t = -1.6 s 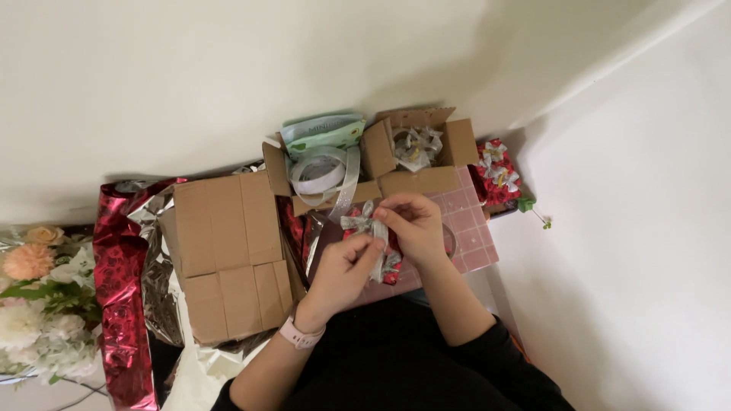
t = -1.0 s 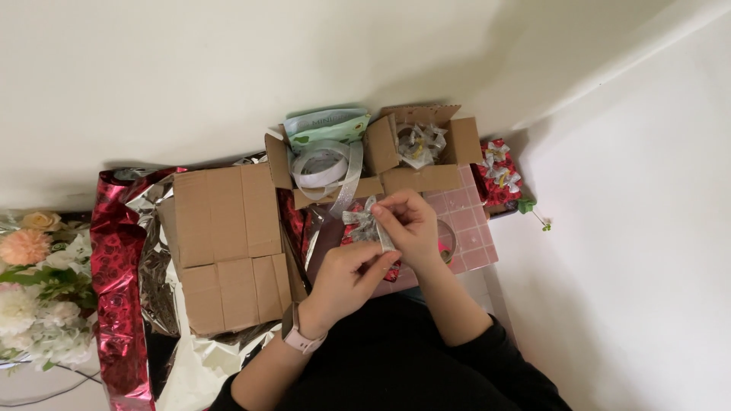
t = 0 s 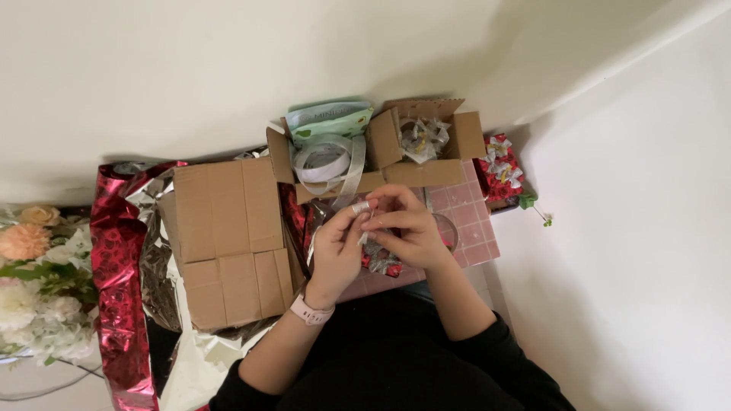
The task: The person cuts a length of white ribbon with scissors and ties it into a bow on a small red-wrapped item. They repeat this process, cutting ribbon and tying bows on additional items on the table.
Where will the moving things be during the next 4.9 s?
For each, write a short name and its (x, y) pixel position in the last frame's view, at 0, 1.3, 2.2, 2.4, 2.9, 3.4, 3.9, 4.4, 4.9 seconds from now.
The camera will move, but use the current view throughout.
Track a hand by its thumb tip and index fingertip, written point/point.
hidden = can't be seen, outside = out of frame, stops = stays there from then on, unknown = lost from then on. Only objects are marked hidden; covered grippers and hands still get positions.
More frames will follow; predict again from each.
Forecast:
short piece of silvery white ribbon: (361, 209) (393, 223) (387, 229) (387, 230) (379, 227) (382, 229) (374, 225) (377, 221) (385, 223)
left hand: (364, 214)/(373, 202) (396, 236)/(392, 242) (390, 236)/(382, 250) (388, 234)/(388, 247) (380, 227)/(385, 246) (392, 229)/(386, 243) (382, 229)/(376, 239) (379, 223)/(376, 241) (393, 230)/(384, 246)
right hand: (365, 234)/(366, 226) (390, 217)/(409, 197) (385, 214)/(387, 227) (384, 213)/(388, 225) (380, 222)/(387, 240) (388, 213)/(392, 240) (385, 206)/(385, 228) (383, 205)/(389, 233) (383, 208)/(396, 237)

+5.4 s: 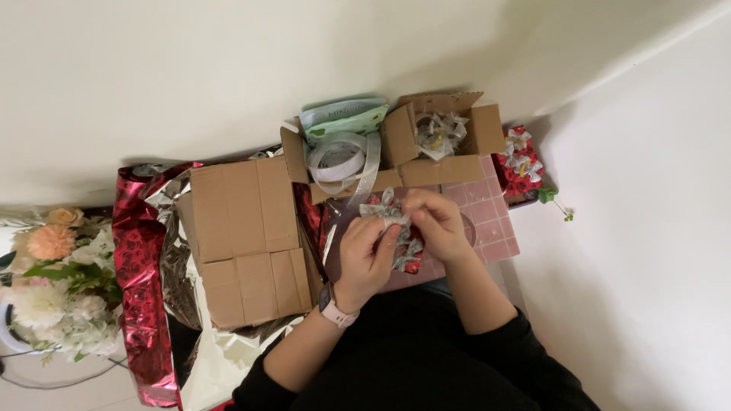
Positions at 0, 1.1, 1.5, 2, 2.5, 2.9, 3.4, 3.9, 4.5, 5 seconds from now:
short piece of silvery white ribbon: (396, 220) (398, 224) (403, 218) (387, 223) (383, 217) (376, 214) (375, 224) (375, 218) (383, 210) (386, 218)
left hand: (397, 227)/(399, 231) (385, 223)/(390, 201) (394, 222)/(389, 211) (406, 230)/(395, 221) (391, 218)/(389, 215) (384, 217)/(375, 214) (389, 216)/(379, 222) (382, 217)/(373, 218) (387, 213)/(394, 209) (387, 219)/(387, 213)
right hand: (412, 207)/(408, 222) (393, 234)/(400, 221) (395, 220)/(402, 218) (393, 220)/(401, 216) (398, 216)/(402, 219) (394, 217)/(398, 215) (392, 215)/(395, 216) (389, 219)/(391, 224) (415, 220)/(395, 224) (391, 229)/(394, 225)

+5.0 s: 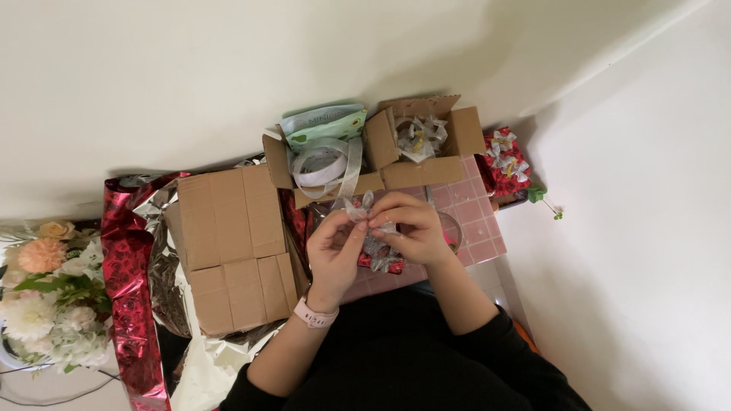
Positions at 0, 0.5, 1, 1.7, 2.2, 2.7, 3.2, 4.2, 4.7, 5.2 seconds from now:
left hand: (366, 221)/(366, 215) (371, 230)/(377, 229) (362, 219)/(370, 236) (384, 230)/(378, 239) (362, 217)/(372, 232) (361, 215)/(370, 229) (361, 218)/(367, 230) (366, 219)/(371, 220) (372, 223)/(370, 215) (376, 223)/(374, 217)
right hand: (369, 230)/(372, 226) (374, 217)/(376, 215) (376, 231)/(367, 228) (375, 228)/(377, 224) (371, 229)/(382, 224) (369, 227)/(373, 221) (365, 229)/(367, 219) (381, 222)/(376, 217) (372, 223)/(373, 215) (380, 214)/(384, 213)

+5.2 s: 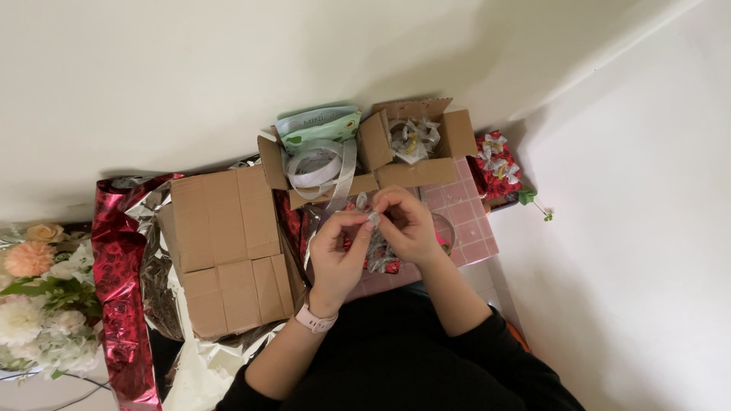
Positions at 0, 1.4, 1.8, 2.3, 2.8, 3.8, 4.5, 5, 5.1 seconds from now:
left hand: (372, 222)/(370, 216) (363, 215)/(368, 215) (361, 217)/(366, 218) (361, 218)/(367, 221) (368, 223)/(368, 225) (367, 222)/(372, 229) (365, 219)/(373, 234) (367, 221)/(371, 227) (363, 220)/(367, 228)
right hand: (375, 213)/(379, 212) (367, 232)/(371, 203) (368, 228)/(377, 208) (375, 214)/(375, 216) (380, 217)/(383, 217) (372, 234)/(379, 201) (370, 231)/(377, 224) (372, 227)/(377, 218) (382, 220)/(376, 212)

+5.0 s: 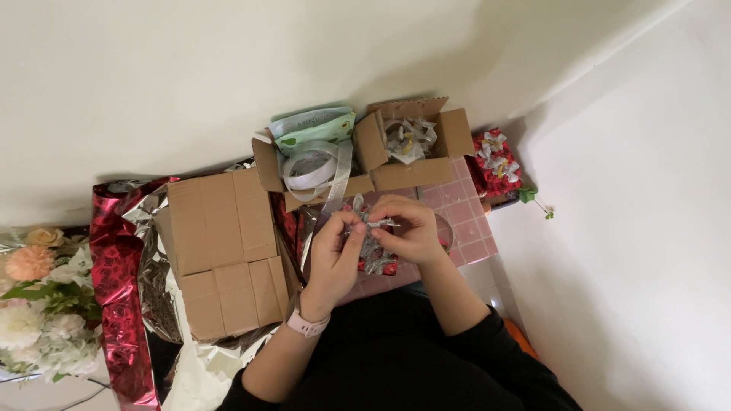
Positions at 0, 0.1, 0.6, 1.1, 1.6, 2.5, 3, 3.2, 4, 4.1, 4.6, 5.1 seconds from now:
short piece of silvery white ribbon: (376, 224) (371, 221) (369, 216) (362, 227) (358, 225) (357, 220) (359, 220) (358, 219) (353, 221) (353, 222) (356, 220) (356, 216)
left hand: (361, 224)/(364, 229) (357, 223)/(361, 231) (348, 222)/(356, 234) (342, 220)/(353, 236) (346, 223)/(355, 224) (347, 226)/(351, 232) (345, 223)/(354, 239) (344, 222)/(353, 240) (343, 224)/(350, 243) (343, 222)/(351, 240) (346, 220)/(352, 223) (341, 221)/(346, 236)
right hand: (366, 230)/(371, 221) (375, 222)/(369, 214) (370, 228)/(368, 202) (361, 228)/(368, 226) (358, 231)/(365, 224) (362, 219)/(365, 211) (365, 219)/(365, 214) (368, 217)/(365, 210) (362, 221)/(362, 220) (361, 223)/(362, 221) (364, 218)/(367, 218) (375, 206)/(377, 206)

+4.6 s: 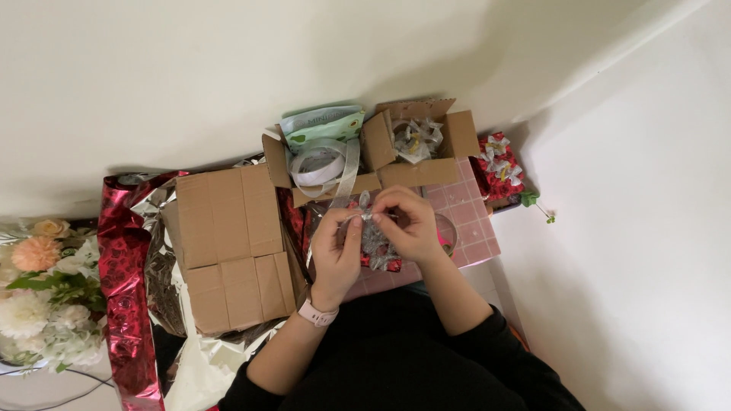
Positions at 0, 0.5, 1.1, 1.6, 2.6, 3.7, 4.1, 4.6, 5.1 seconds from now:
short piece of silvery white ribbon: (365, 215) (365, 211) (365, 214) (373, 215) (369, 215) (385, 229) (390, 243) (389, 241) (386, 246)
left hand: (355, 214)/(361, 218) (350, 216)/(355, 231) (356, 219)/(358, 221) (374, 221)/(369, 217) (361, 216)/(363, 221) (381, 240)/(379, 224) (388, 248)/(386, 232) (375, 246)/(384, 239) (372, 260)/(379, 254)
right hand: (373, 214)/(376, 213) (384, 202)/(386, 202) (375, 211)/(385, 208) (374, 213)/(389, 206) (371, 222)/(386, 199) (390, 226)/(392, 223) (397, 241)/(399, 241) (400, 241)/(396, 237) (392, 241)/(395, 234)

